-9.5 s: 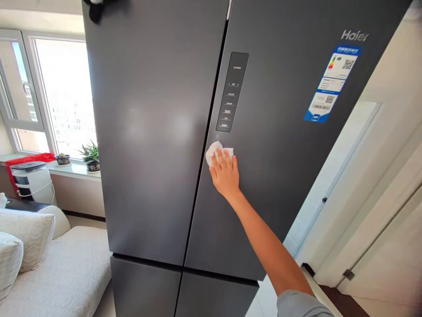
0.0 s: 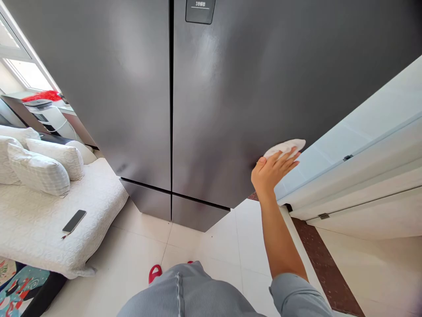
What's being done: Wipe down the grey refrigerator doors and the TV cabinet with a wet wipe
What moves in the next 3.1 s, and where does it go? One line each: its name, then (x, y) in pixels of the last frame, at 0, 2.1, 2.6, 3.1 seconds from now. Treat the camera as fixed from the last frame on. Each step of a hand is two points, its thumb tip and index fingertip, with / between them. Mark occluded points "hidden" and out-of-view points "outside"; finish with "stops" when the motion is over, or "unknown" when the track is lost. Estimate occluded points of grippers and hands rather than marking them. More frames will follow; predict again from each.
white wet wipe: (285, 148) (174, 170) (186, 152) (207, 180)
right hand: (262, 158)/(275, 148) (178, 182)/(172, 172) (186, 166)/(183, 153) (220, 176)/(200, 163)

